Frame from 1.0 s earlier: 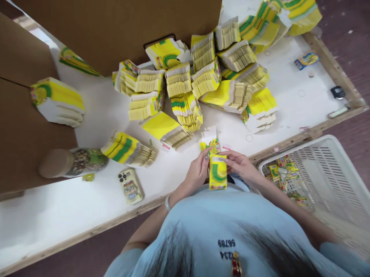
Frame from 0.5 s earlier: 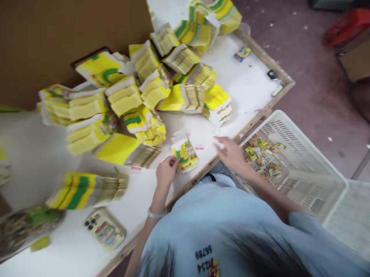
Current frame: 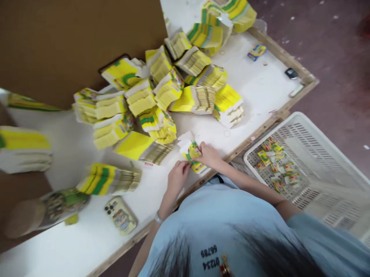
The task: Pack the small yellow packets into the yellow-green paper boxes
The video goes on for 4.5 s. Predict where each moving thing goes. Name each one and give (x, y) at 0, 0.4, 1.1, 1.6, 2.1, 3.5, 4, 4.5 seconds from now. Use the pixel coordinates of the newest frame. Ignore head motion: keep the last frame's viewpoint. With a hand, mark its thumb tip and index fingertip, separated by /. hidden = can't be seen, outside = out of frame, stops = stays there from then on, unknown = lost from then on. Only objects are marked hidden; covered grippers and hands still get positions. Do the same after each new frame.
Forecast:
yellow-green paper box: (191, 149) (192, 158) (192, 159) (190, 162) (191, 178) (192, 186) hidden hidden
left hand: (189, 166)/(190, 167) (185, 165)/(185, 164) (198, 174)/(185, 151) (191, 165)/(194, 159) (187, 174)/(180, 161) (189, 181)/(183, 162) (179, 168)/(171, 155) (169, 160)/(158, 151)
right hand: (189, 158)/(199, 151) (194, 153)/(202, 159) (194, 156)/(191, 154) (191, 155)/(198, 159) (192, 168)/(194, 159) (195, 179)/(186, 166) unknown

